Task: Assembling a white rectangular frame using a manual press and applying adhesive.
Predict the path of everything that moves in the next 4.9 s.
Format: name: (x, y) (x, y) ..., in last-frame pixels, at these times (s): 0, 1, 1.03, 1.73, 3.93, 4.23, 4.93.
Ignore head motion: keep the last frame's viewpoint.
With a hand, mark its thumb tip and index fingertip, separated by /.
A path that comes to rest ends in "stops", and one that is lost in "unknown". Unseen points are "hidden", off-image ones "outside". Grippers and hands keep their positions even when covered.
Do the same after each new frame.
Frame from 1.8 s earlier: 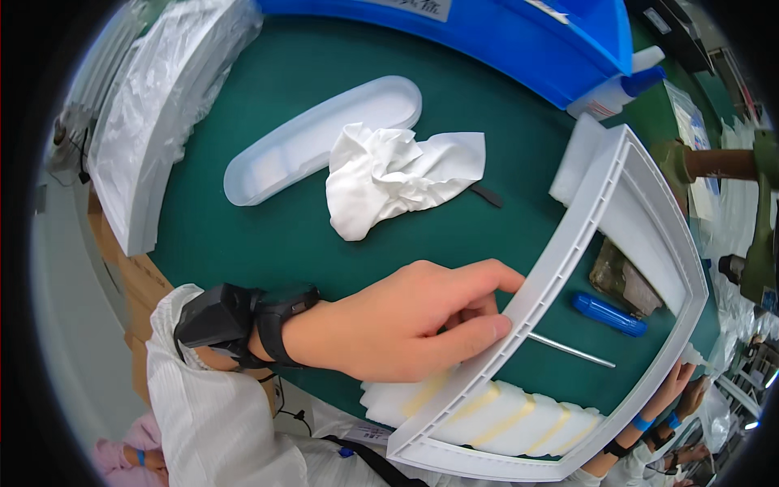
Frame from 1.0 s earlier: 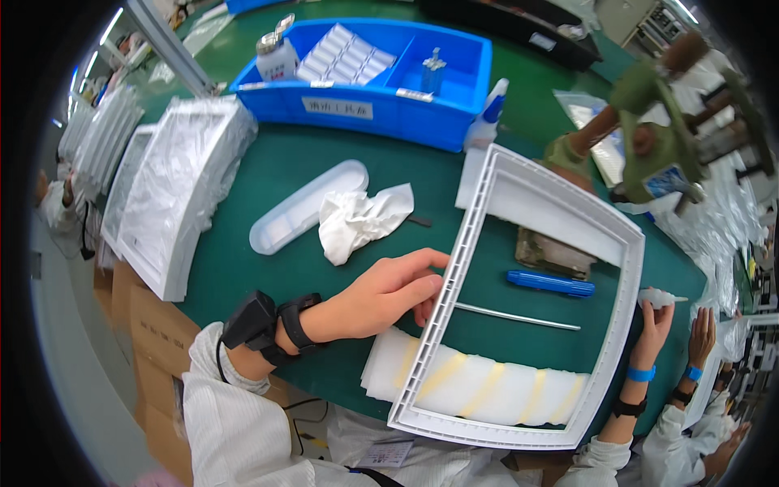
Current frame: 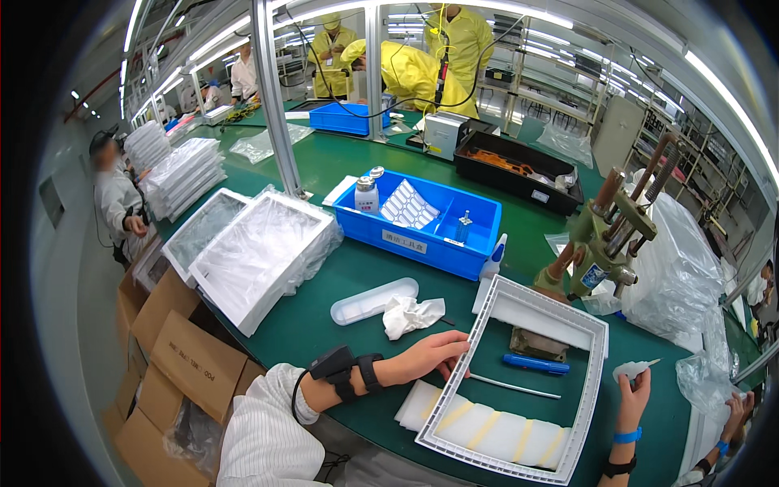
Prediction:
small glue bottle: (632, 369) (525, 365) stops
right hand: (623, 375)/(633, 364) (522, 377)/(526, 357) (522, 377)/(526, 357) (610, 364)/(614, 353) (603, 368)/(595, 362) stops

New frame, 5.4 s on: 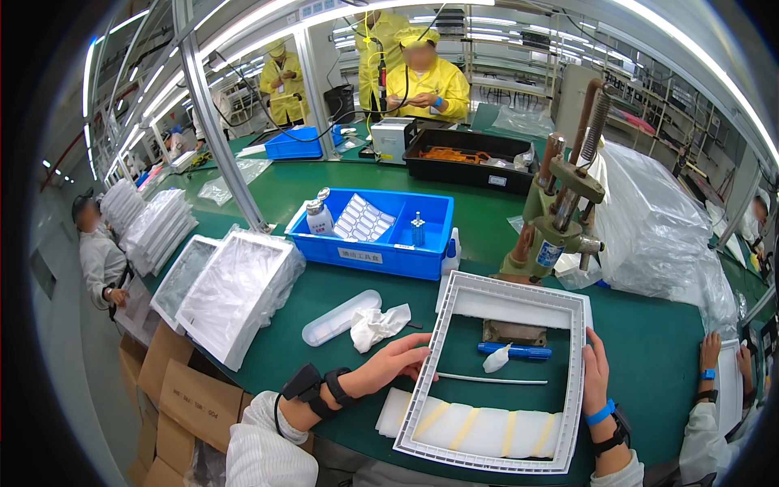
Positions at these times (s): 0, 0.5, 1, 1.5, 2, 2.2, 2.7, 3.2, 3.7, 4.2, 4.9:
white rectangular plastic frame: (499, 370) (496, 386) (511, 424) (598, 443) (641, 402) (644, 391) (657, 386) (654, 377) stops
white rectangular plastic frame: (234, 290) (234, 290) (234, 290) (234, 290) (234, 290) (234, 290) (234, 290) (234, 290) (234, 290) (231, 287) (206, 268)
clear plastic bag: (240, 289) (240, 289) (240, 289) (240, 289) (240, 289) (240, 289) (240, 289) (240, 289) (240, 289) (238, 285) (214, 259)
left hand: (425, 350)/(439, 344) (412, 357)/(427, 344) (403, 406)/(422, 368) (552, 433)/(560, 397) (557, 430)/(566, 419) (530, 426)/(542, 420) (460, 374)/(465, 384) (428, 340)/(440, 332) (379, 306)/(380, 297) (230, 340)/(224, 342) (230, 351)/(216, 347)
right hand: (589, 347)/(586, 330) (590, 356)/(587, 338) (630, 384)/(629, 357) (675, 406)/(663, 399) (691, 371)/(684, 374) (687, 360)/(680, 363) (696, 351)/(697, 346) (575, 369)/(570, 358) (568, 371)/(556, 368) (572, 368)/(559, 368) (596, 370)/(586, 362)

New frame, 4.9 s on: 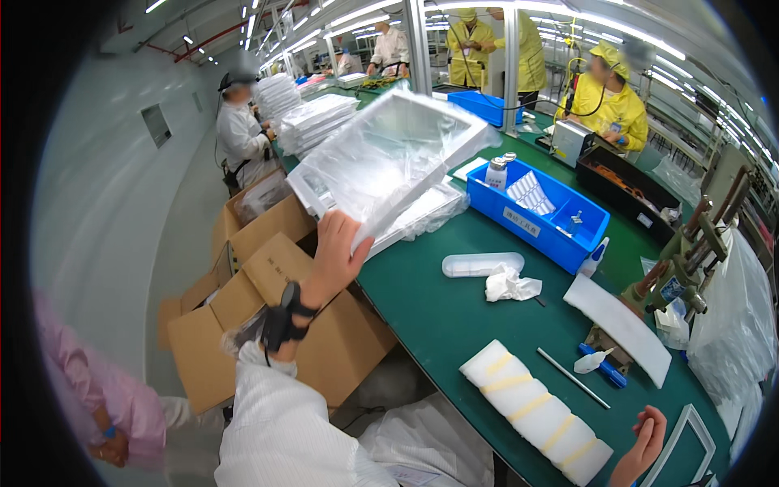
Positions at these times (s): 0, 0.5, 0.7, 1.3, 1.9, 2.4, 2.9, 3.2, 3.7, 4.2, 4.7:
white rectangular plastic frame: (383, 164) (592, 286) (589, 289) (453, 340) (411, 407) (395, 397) (404, 391) (394, 397) (380, 381) (512, 320) (419, 261)
clear plastic bag: (392, 162) (599, 271) (589, 283) (464, 315) (411, 394) (340, 330) (224, 334) (247, 337) (236, 350) (247, 344) (264, 335)
left hand: (373, 241)/(362, 231) (495, 436)/(490, 411) (480, 455)/(486, 425) (330, 270)/(302, 201) (350, 308)/(352, 320) (244, 273)/(255, 279) (210, 339)/(203, 339) (236, 334)/(230, 333) (237, 349)/(234, 347) (353, 315)/(379, 269) (516, 319)/(553, 297)
right hand: (649, 419)/(645, 408) (507, 426)/(549, 389) (493, 440)/(537, 402) (491, 479)/(507, 435) outside/(460, 455) (446, 474)/(460, 452) (455, 473)/(465, 456) (448, 476)/(458, 461) (440, 469)/(448, 454) outside/(542, 474) (478, 422)/(478, 403)

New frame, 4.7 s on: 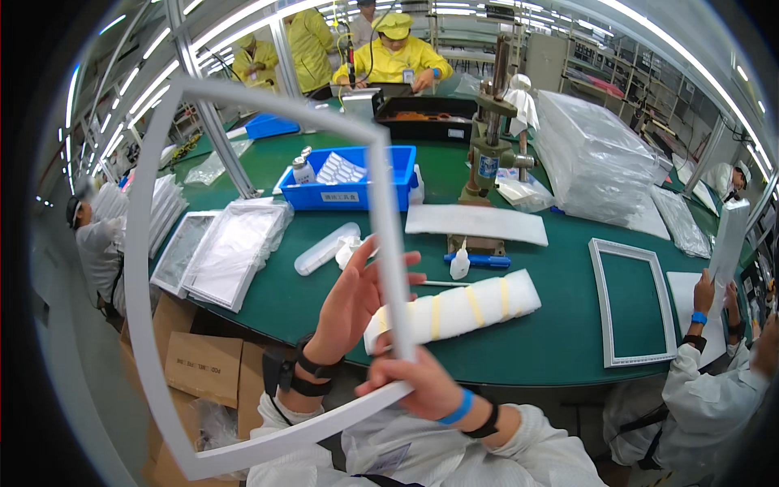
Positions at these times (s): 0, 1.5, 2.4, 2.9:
white rectangular plastic frame: (268, 274) (469, 290) (472, 294) (469, 288)
white foam roll with yellow tape: (453, 312) (453, 312) (461, 348) (461, 349)
left hand: (349, 266)/(379, 235) (373, 331)/(380, 289) (379, 364)/(389, 292) (332, 370)/(335, 332)
right hand: (387, 362)/(380, 350) (553, 275)/(536, 274) (545, 291)/(548, 267) (552, 289)/(554, 268)

